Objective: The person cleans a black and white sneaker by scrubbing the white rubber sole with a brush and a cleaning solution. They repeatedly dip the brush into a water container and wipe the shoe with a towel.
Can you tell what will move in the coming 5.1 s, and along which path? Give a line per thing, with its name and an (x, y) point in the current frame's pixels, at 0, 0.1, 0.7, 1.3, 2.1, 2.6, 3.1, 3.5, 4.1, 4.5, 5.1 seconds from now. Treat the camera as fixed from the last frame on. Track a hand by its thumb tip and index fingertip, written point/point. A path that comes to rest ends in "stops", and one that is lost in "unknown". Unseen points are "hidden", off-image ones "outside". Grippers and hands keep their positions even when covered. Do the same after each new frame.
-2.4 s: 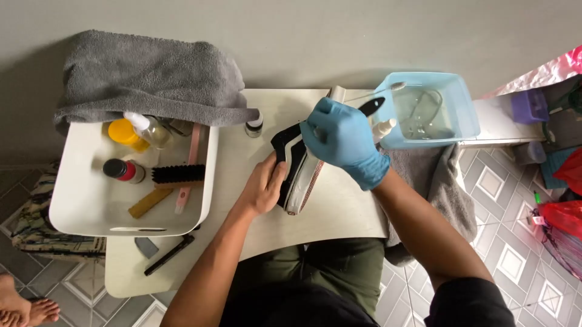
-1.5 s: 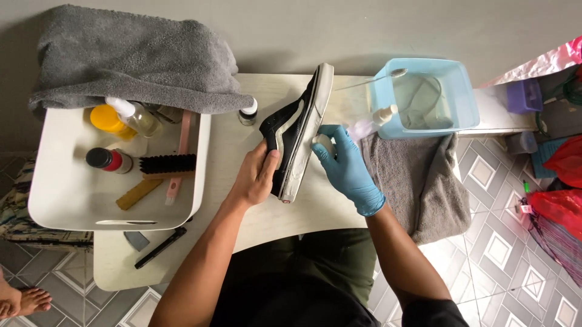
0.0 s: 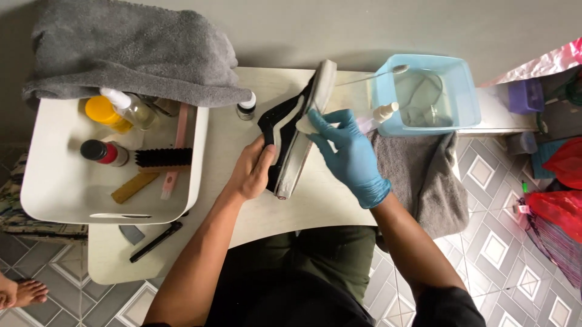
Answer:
black-handled brush with white head: (318, 134) (307, 151) (294, 184) (294, 198) (301, 154) (309, 127) (312, 133) (289, 195) (352, 169) (349, 180) (349, 180)
left hand: (272, 141)/(278, 156) (272, 137)/(280, 154) (270, 141)/(277, 156) (273, 140)/(278, 158) (275, 132)/(278, 150) (272, 139)/(275, 159) (270, 142)/(274, 159) (271, 140)/(276, 153) (280, 138)/(291, 147) stops
right hand: (314, 136)/(309, 116) (303, 163)/(296, 147) (287, 180)/(270, 175) (287, 202)/(276, 195) (301, 157)/(292, 150) (310, 131)/(306, 114) (316, 138)/(308, 126) (284, 195)/(269, 190) (349, 173)/(350, 148) (419, 139)/(420, 118) (374, 82)/(376, 78)

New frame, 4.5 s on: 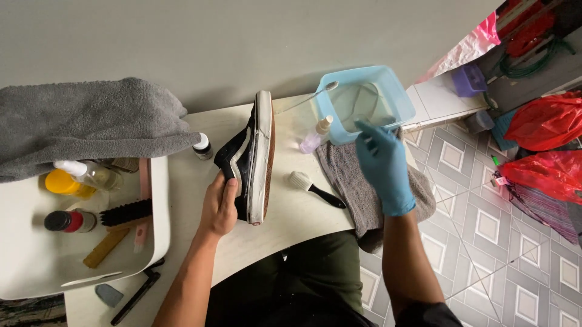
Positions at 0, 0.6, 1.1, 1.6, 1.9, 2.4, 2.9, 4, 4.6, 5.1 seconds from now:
clear toothbrush: (307, 98) (305, 103) (374, 85) (362, 104) (364, 98) (358, 109) (384, 122) (279, 185) (272, 196) (278, 180)
left hand: (233, 173)/(246, 179) (230, 173)/(246, 177) (230, 170)/(244, 179) (232, 173)/(242, 184) (234, 171)/(243, 184) (232, 173)/(241, 186) (228, 176)/(241, 157) (228, 174)/(233, 189) stops
right hand: (360, 140)/(356, 122) (315, 100)/(317, 96) (368, 96)/(365, 90) (360, 103)/(360, 98) (367, 100)/(366, 96) (358, 108)/(357, 105) (387, 126)/(385, 117) (282, 189)/(273, 182) (285, 200)/(275, 195) (289, 182)/(281, 177)

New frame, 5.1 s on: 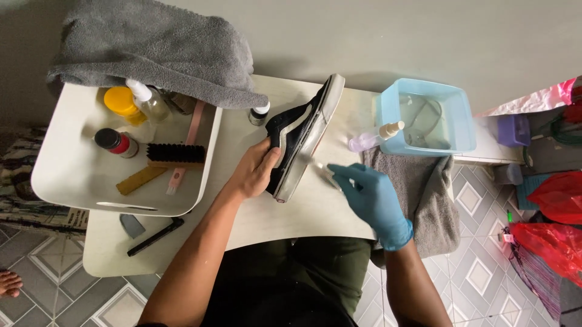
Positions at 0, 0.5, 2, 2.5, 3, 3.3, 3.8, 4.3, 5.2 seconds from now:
black and white sneaker: (302, 138) (302, 139) (305, 139) (305, 136) (315, 139) (311, 142) (317, 142) (318, 142) (315, 134)
clear toothbrush: (327, 170) (348, 136) (405, 120) stops
brownish gray towel: (418, 200) (418, 200) (418, 200) (418, 200) (418, 200) (414, 209) (530, 243) (415, 202) (408, 200)
left hand: (278, 146)/(279, 162) (280, 145)/(279, 164) (280, 148)/(277, 165) (290, 149)/(297, 150) (296, 149)/(295, 164) (289, 160)/(291, 172) (300, 165)/(302, 177) (303, 162)/(305, 178) (299, 172)/(304, 179)
right hand: (337, 176)/(330, 168) (350, 148)/(345, 139) (431, 117)/(438, 97) (483, 238)/(515, 251) (431, 246)/(425, 234) (421, 257)/(429, 252) (426, 248)/(438, 240) (321, 197)/(336, 196) (293, 202)/(307, 160)

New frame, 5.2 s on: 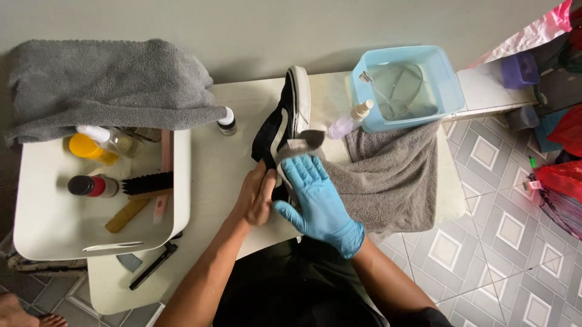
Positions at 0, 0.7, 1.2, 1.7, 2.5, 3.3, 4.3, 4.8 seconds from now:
left hand: (275, 174)/(284, 179) (267, 173)/(273, 162) (269, 162)/(287, 154) (269, 167)/(275, 142) (270, 168)/(280, 152) (271, 165)/(281, 176) (267, 165)/(278, 173) (270, 162)/(282, 167)
right hand: (275, 206)/(279, 160) (283, 220)/(285, 175) (286, 188)/(277, 148) (298, 235)/(283, 207) (293, 227)/(286, 217) (286, 188)/(296, 159) (292, 200)/(299, 169) (292, 156)/(293, 147)

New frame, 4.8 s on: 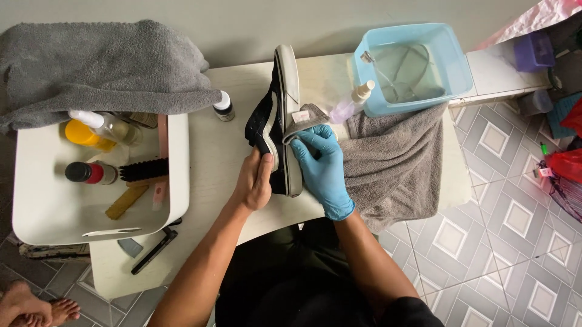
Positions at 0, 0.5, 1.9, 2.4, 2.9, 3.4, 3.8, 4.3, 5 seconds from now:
black and white sneaker: (277, 121) (278, 119) (280, 129) (284, 125) (284, 127) (275, 124) (264, 118) stops
black-handled brush with white head: (341, 134) (341, 134) (341, 134) (341, 134) (341, 134) (341, 134) (341, 134) (290, 113) (289, 138)
brownish gray towel: (393, 165) (388, 162) (395, 168) (395, 161) (398, 162) (429, 184) (412, 165) stops
left hand: (268, 148)/(281, 152) (268, 152)/(280, 154) (269, 147)/(283, 160) (274, 147)/(285, 160) (273, 149)/(284, 160) (261, 150)/(269, 126) (258, 150)/(272, 137) (267, 157)/(273, 150) (264, 155)/(269, 169)
right hand: (291, 141)/(292, 132) (288, 184)/(284, 179) (294, 168)/(293, 166) (302, 172)/(299, 172) (299, 162)/(297, 158) (549, 184)/(542, 174) (406, 164)/(414, 147) (318, 144)/(324, 123) (323, 150)/(311, 143)

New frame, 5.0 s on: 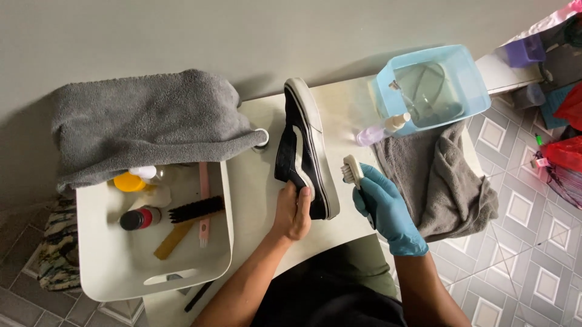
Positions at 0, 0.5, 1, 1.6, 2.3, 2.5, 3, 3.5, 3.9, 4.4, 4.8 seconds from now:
black-handled brush with white head: (360, 189) (347, 161) (347, 157) (419, 184) (421, 179) stops
pale purple spray bottle: (381, 130) (381, 130) (381, 130) (381, 130) (381, 132) (381, 146) (379, 206) (357, 200) (347, 218) (345, 231) (344, 198)
right hand: (363, 178)/(348, 171) (333, 156)/(332, 135) (331, 154)/(329, 133) (405, 182)/(415, 162) (375, 132)/(395, 115) (380, 143)/(389, 126) (382, 201)/(360, 166) (350, 217)/(350, 173) (342, 227)/(339, 189) (336, 238)/(342, 204) (337, 207)/(329, 171)

